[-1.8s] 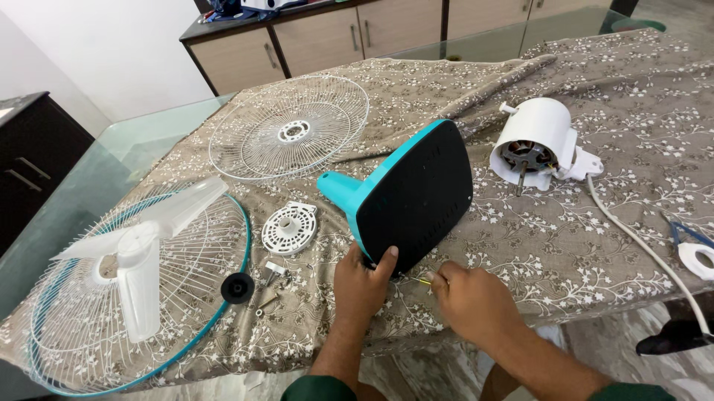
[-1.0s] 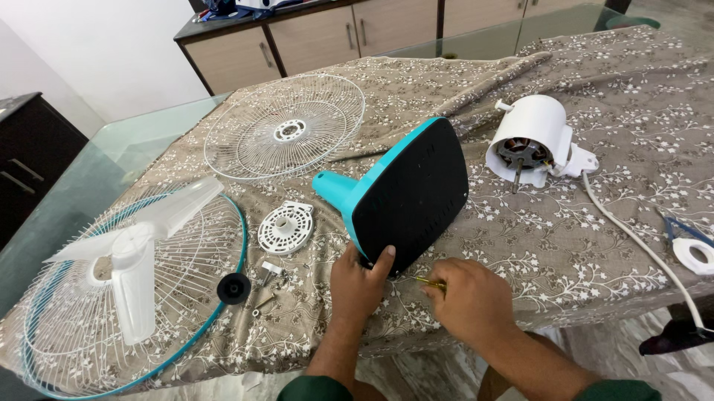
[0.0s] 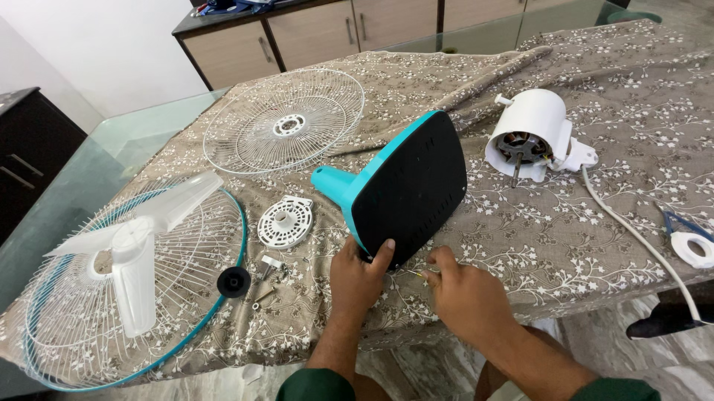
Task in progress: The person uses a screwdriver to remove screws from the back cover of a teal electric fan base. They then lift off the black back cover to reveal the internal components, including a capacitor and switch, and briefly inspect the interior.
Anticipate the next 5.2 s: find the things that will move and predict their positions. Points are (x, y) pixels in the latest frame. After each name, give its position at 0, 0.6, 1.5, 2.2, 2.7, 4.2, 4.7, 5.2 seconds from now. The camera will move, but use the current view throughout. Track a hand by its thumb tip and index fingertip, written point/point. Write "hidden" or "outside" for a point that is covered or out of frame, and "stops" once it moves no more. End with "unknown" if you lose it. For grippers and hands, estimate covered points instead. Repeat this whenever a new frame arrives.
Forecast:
yellow screwdriver: (426, 276) (432, 275) (456, 230) (495, 208) (489, 213) (484, 217) stops
small silver screw: (394, 266) (397, 267) (381, 261) (359, 248) (360, 244) (356, 236) stops
left hand: (391, 241)/(379, 235) (391, 242)/(379, 236) (376, 238)/(368, 227) (360, 253)/(348, 249) (363, 244)/(355, 249) (361, 237)/(350, 234) (358, 235)/(350, 236) (358, 232)/(352, 243)
right hand: (423, 278)/(435, 262) (424, 281)/(434, 261) (457, 237)/(464, 236) (462, 217)/(494, 201) (463, 219)/(484, 203) stops

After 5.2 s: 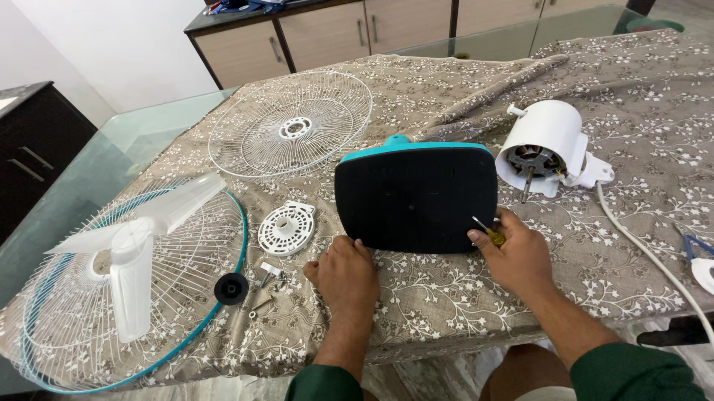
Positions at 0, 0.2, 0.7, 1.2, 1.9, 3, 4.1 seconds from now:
yellow screwdriver: (492, 234) (492, 232) (492, 231) (492, 232) (492, 232) (488, 230) (515, 242)
left hand: (359, 240)/(352, 250) (357, 239)/(352, 251) (360, 242)/(353, 241) (360, 240)/(351, 241) (358, 241)/(354, 251) (273, 282)/(268, 282) (283, 284)/(271, 280)
right hand: (470, 232)/(487, 215) (470, 232)/(488, 214) (469, 232)/(488, 214) (470, 233)/(488, 215) (471, 233)/(490, 216) (468, 229)/(486, 216) (488, 236)/(498, 236)

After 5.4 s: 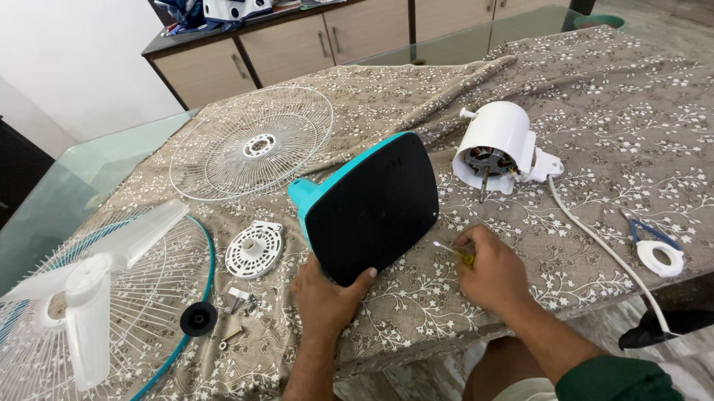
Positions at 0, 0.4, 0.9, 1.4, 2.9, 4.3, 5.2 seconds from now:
yellow screwdriver: (462, 256) (484, 234) (465, 244) (469, 228) (471, 233) (462, 229) (469, 229)
small silver screw: (435, 214) (435, 214) (435, 214) (421, 221) (423, 223) (415, 225) (420, 235)
left hand: (373, 274)/(329, 250) (374, 274)/(333, 256) (374, 276)/(334, 258) (371, 275)/(335, 265) (371, 274)/(342, 267) stops
right hand: (461, 264)/(464, 244) (469, 239)/(466, 233) (464, 255)/(463, 234) (467, 236)/(468, 222) (462, 235)/(467, 229) (453, 232)/(459, 224) (460, 235)/(469, 214)

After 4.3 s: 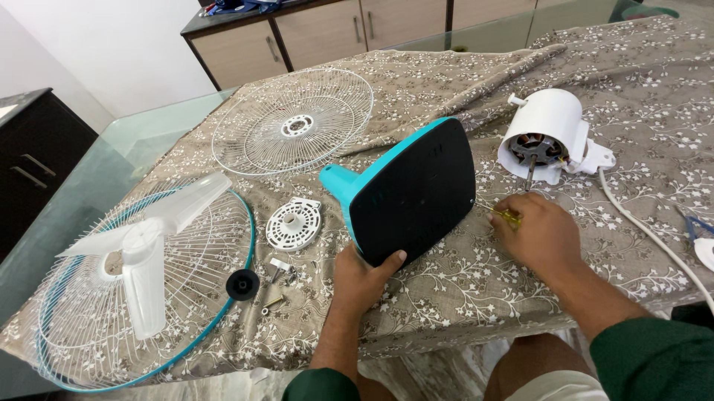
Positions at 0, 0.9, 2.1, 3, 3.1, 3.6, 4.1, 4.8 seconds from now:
right hand: (495, 217)/(501, 210) (505, 218)/(516, 198) (499, 219)/(518, 191) (497, 214)/(517, 196) (502, 214)/(518, 196) (498, 221)/(515, 188) (488, 221)/(510, 186) (504, 218)/(518, 197)

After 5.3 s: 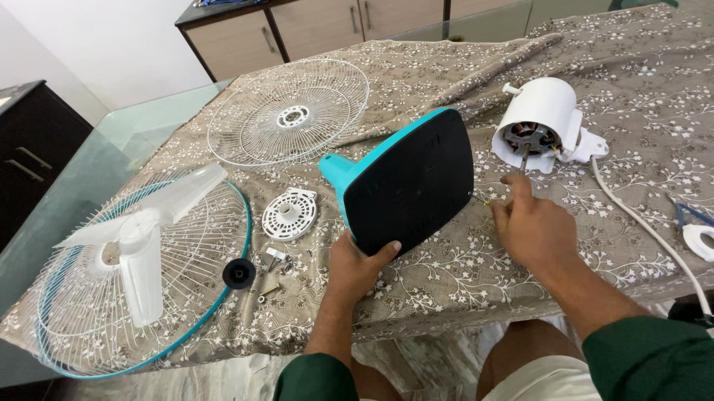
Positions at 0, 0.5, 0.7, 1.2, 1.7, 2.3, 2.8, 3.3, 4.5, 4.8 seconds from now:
yellow screwdriver: (490, 206) (500, 206) (491, 205) (488, 205) (499, 209) (498, 205) (526, 219) (526, 219) hidden hidden
right hand: (492, 208)/(510, 183) (490, 210)/(501, 176) (493, 209)/(506, 184) (491, 206)/(507, 181) (489, 208)/(507, 175) (496, 211)/(506, 184) (480, 212)/(483, 200) (481, 208)/(487, 205) (481, 213)/(491, 212) (478, 216)/(488, 210)

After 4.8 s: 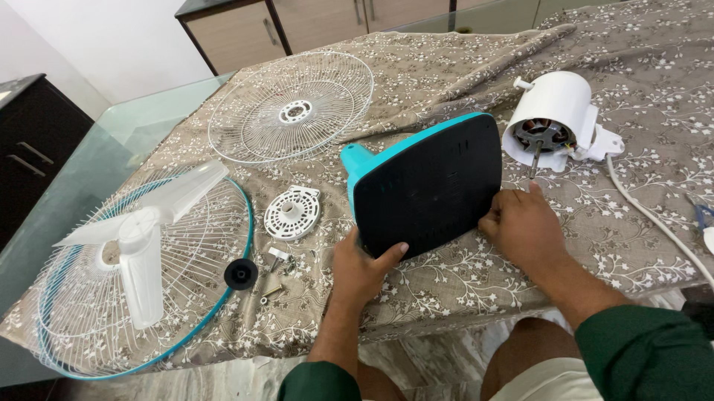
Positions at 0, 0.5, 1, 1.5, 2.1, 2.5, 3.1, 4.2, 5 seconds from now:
teal fan base with black cover: (424, 186) (423, 185) (406, 179) (408, 180) (409, 179) (409, 179) (410, 177) (409, 179) (399, 181)
yellow screwdriver: hidden (513, 208) (512, 220) (502, 231) (507, 230) (499, 219) (510, 220) (515, 222) (534, 227)
left hand: (404, 247)/(382, 232) (403, 245)/(379, 221) (386, 232)/(355, 214) (387, 232)/(354, 215) (384, 232)/(356, 211) (384, 231)/(358, 211) (386, 230)/(357, 209) (386, 231)/(359, 212) (373, 230)/(333, 207)
right hand: (487, 217)/(497, 210) (504, 219)/(510, 203) (520, 234)/(521, 219) (512, 242)/(510, 232) (509, 223)/(502, 233) (504, 223)/(511, 224) (507, 222)/(523, 202) (508, 229)/(521, 208) (689, 212)/(700, 207)

